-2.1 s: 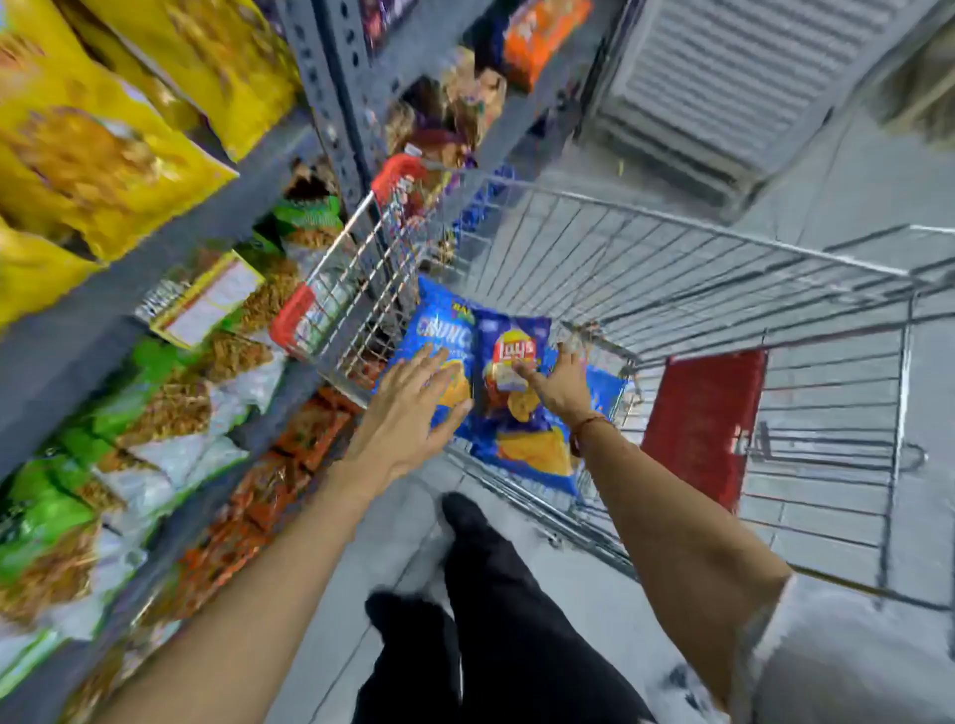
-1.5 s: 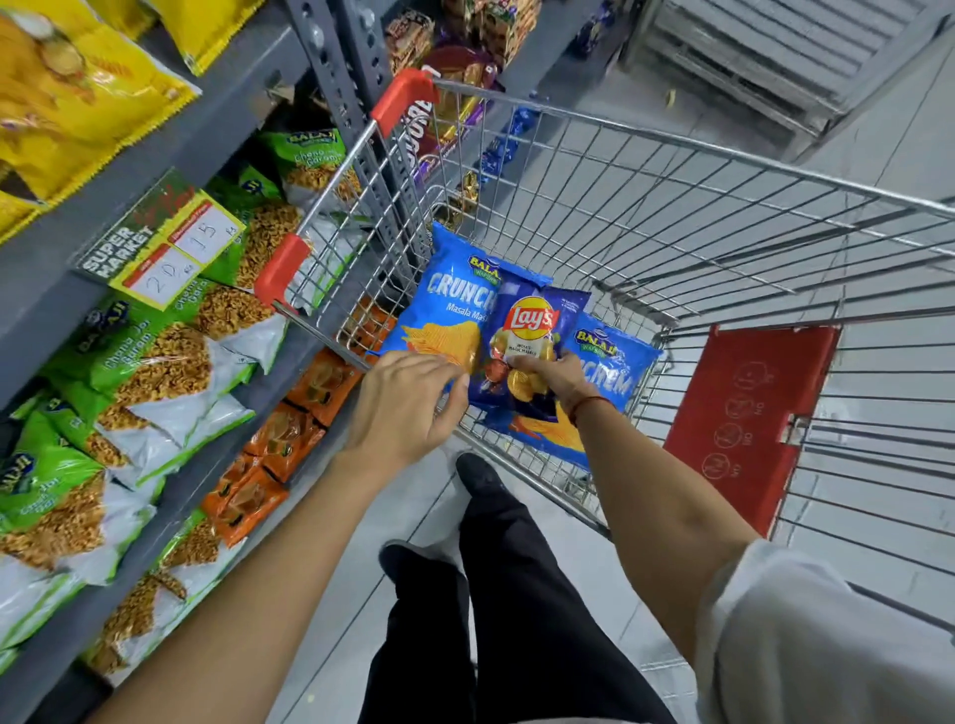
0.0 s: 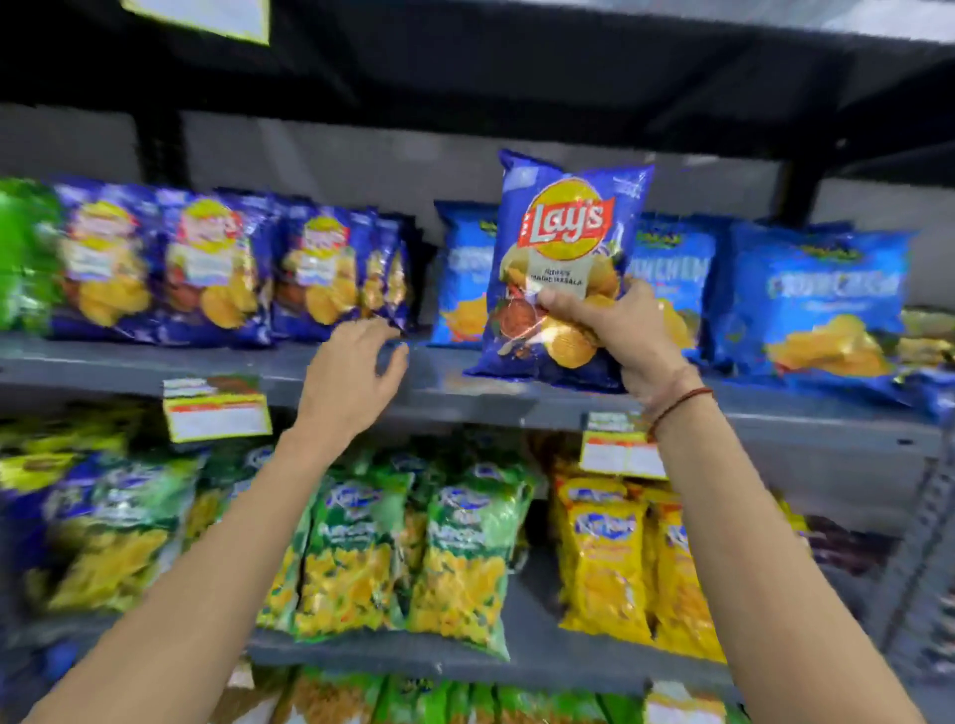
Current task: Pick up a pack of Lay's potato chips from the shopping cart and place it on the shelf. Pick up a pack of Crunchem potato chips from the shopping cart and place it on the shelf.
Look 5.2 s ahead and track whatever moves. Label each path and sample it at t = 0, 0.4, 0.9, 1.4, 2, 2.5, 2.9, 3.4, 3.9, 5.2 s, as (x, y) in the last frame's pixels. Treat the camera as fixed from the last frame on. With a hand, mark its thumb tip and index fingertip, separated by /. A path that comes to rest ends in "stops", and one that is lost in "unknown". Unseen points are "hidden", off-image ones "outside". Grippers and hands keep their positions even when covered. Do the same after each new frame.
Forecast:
dark blue Lay's chip pack: (563, 272) (402, 284) (357, 293) (367, 299) stops
blue Crunchem chip pack: outside outside outside outside outside outside outside outside outside (661, 314)
left hand: (400, 352)/(392, 339) (309, 369)/(304, 379) (308, 372)/(306, 379) (393, 375)/(389, 367) (800, 692)/(796, 672) outside outside outside outside (674, 336)/(618, 312)
right hand: (541, 303)/(561, 279) (382, 297)/(410, 274) (330, 303)/(384, 289) (457, 320)/(484, 306) outside outside outside outside outside (695, 318)/(730, 293)

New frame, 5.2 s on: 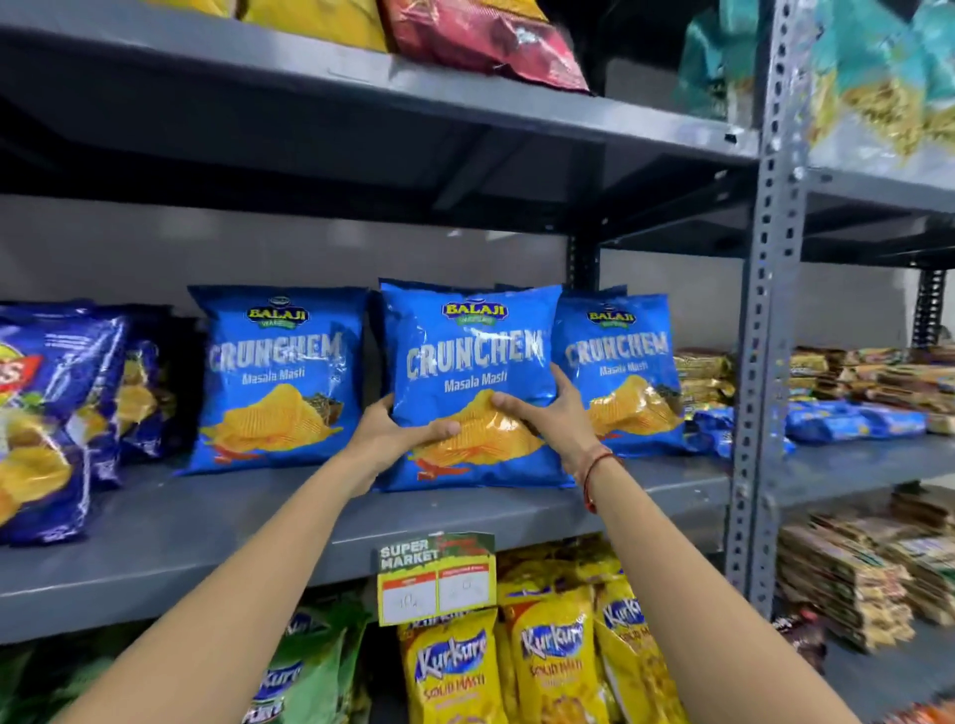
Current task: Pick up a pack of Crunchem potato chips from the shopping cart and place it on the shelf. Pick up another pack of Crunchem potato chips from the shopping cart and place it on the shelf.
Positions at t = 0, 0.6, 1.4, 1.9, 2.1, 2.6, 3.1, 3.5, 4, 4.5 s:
blue Crunchem chip pack: outside outside outside outside outside outside outside (605, 449) (274, 360) (270, 405)
left hand: (463, 426)/(418, 396) (472, 418)/(426, 371) outside outside outside outside outside/(750, 683) (578, 520)/(512, 422) (241, 405)/(205, 351) (241, 429)/(201, 395)
right hand: (491, 397)/(526, 363) (550, 411)/(584, 386) outside outside outside outside outside (640, 473)/(648, 443) (298, 362)/(328, 349) (289, 388)/(324, 385)

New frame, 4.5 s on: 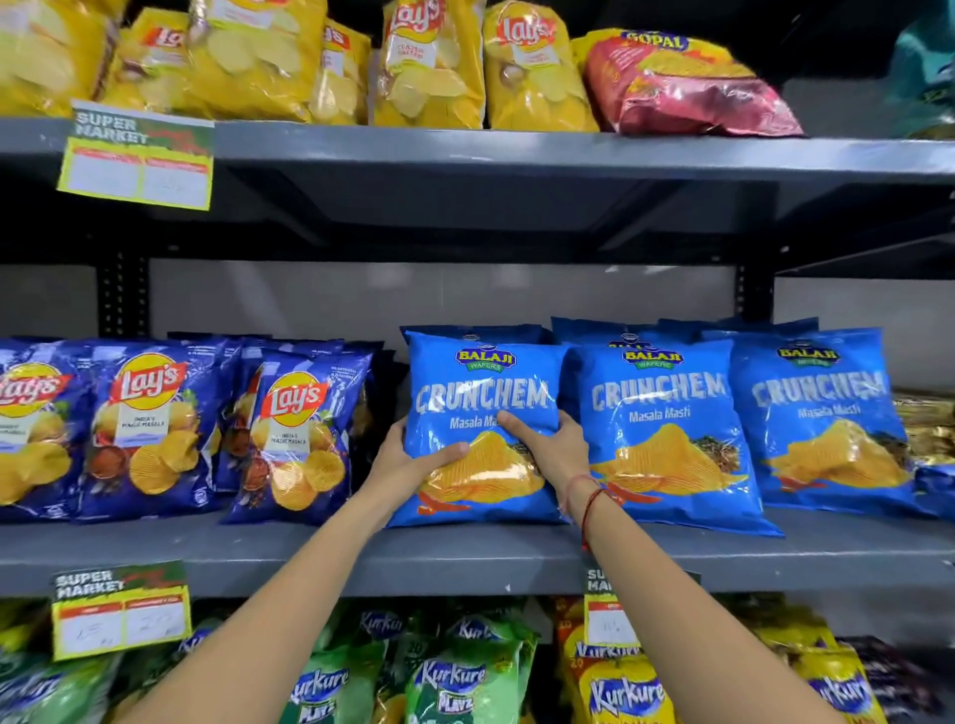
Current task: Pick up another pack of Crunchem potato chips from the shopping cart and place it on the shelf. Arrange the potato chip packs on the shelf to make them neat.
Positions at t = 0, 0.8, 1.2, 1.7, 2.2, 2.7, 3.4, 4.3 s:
dark blue Lay's chip pack: (298, 436) (298, 436) (315, 430) (287, 424) (278, 427) stops
left hand: (469, 448)/(422, 416) (270, 501)/(251, 459) (222, 533)/(199, 508) (215, 534)/(207, 534) (220, 534)/(208, 524) (421, 419)/(389, 397) (462, 407)/(439, 393) (631, 401)/(589, 370)
right hand: (497, 415)/(518, 413) (339, 407)/(397, 376) (274, 454)/(339, 419) (252, 451)/(323, 407) (260, 438)/(335, 396) (506, 372)/(561, 364) (498, 388)/(515, 378) (701, 378)/(746, 370)

